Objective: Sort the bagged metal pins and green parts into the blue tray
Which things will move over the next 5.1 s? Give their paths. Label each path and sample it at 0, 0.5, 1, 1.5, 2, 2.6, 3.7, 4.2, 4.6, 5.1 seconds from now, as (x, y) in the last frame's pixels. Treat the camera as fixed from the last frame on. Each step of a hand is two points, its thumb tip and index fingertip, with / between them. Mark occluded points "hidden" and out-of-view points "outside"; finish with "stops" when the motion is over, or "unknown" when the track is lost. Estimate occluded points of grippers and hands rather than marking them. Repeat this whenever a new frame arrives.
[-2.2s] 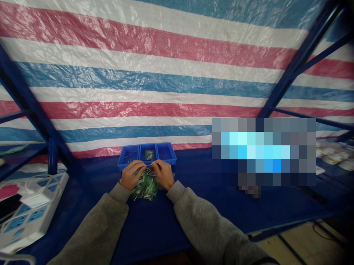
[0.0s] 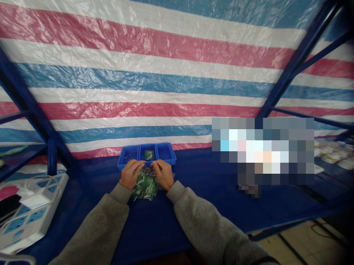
small metal pin: (148, 163) (146, 168) (147, 166) (147, 165) (150, 163) (148, 165) (149, 166) (148, 164) (141, 161) (145, 161)
right hand: (155, 163)/(151, 167) (148, 170)/(147, 171) (151, 166)/(149, 168) (151, 166)/(148, 167) (155, 164)/(150, 164) (152, 166)/(149, 165) (152, 166)/(150, 170) (153, 165)/(150, 169) (157, 161)/(152, 162) (157, 162)/(152, 163)

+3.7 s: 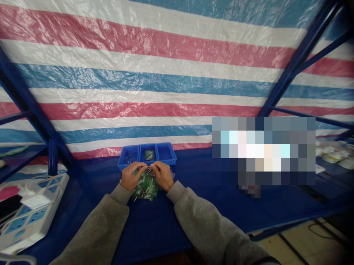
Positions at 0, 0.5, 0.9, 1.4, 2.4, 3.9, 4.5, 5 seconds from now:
small metal pin: (149, 166) (148, 164) (141, 161) (145, 161) (148, 166) stops
left hand: (146, 168)/(146, 167) (146, 166)/(146, 165) (141, 162)/(141, 159) (143, 164)/(147, 159) (146, 167)/(146, 169) (145, 167)/(146, 167) (144, 167)/(146, 162) (147, 168)/(147, 166)
right hand: (152, 166)/(150, 171) (153, 165)/(150, 169) (157, 162)/(152, 162) (157, 162)/(152, 163) (152, 166)/(151, 168) (153, 165)/(151, 168) (149, 169)/(148, 169) (153, 165)/(150, 167)

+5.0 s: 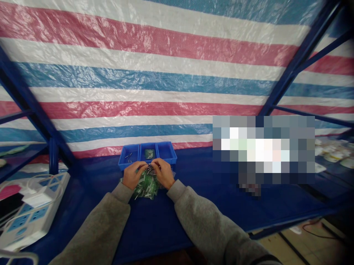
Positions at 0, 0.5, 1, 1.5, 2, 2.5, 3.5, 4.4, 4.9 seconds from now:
left hand: (147, 166)/(147, 164) (146, 166)/(147, 166) (147, 167)/(147, 169) (143, 164)/(143, 164) (146, 166)/(147, 164) (146, 166)/(145, 162) (144, 165)/(148, 162) (134, 156)/(137, 152) (141, 165)/(145, 163)
right hand: (153, 164)/(151, 165) (152, 164)/(151, 163) (152, 164)/(151, 167) (156, 160)/(154, 168) (158, 160)/(154, 165) (152, 165)/(150, 167) (155, 162)/(152, 164) (155, 164)/(153, 165) (151, 179)/(156, 177)

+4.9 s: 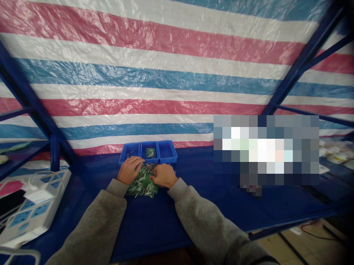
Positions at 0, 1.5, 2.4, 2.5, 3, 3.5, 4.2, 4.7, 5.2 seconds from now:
right hand: (151, 178)/(156, 176) (153, 164)/(152, 164) (154, 162)/(153, 164) (154, 161)/(152, 164) (158, 159)/(155, 159) (157, 160)/(154, 159) (151, 165)/(149, 164) (151, 165)/(150, 165) (153, 162)/(152, 164)

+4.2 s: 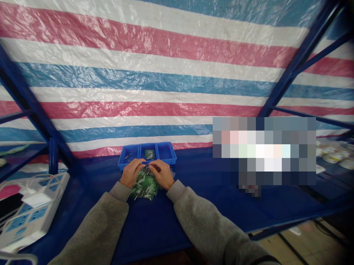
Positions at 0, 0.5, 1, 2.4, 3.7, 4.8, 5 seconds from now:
left hand: (144, 165)/(146, 162) (145, 166)/(146, 162) (145, 166)/(145, 166) (145, 168)/(146, 171) (143, 165)/(146, 160) (142, 163)/(142, 158) (142, 164)/(142, 159)

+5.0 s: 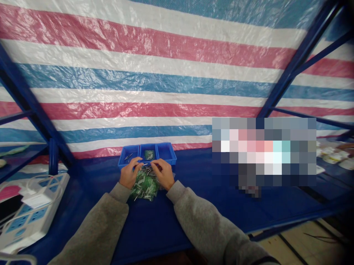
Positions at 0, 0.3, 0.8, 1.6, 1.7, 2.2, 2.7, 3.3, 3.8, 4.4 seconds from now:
left hand: (142, 164)/(142, 159) (143, 165)/(144, 160) (143, 166)/(145, 162) (145, 167)/(146, 169) (144, 166)/(145, 168) (142, 162)/(142, 162) (142, 164)/(143, 163) (145, 167)/(142, 167) (145, 167)/(145, 165) (144, 166)/(144, 171)

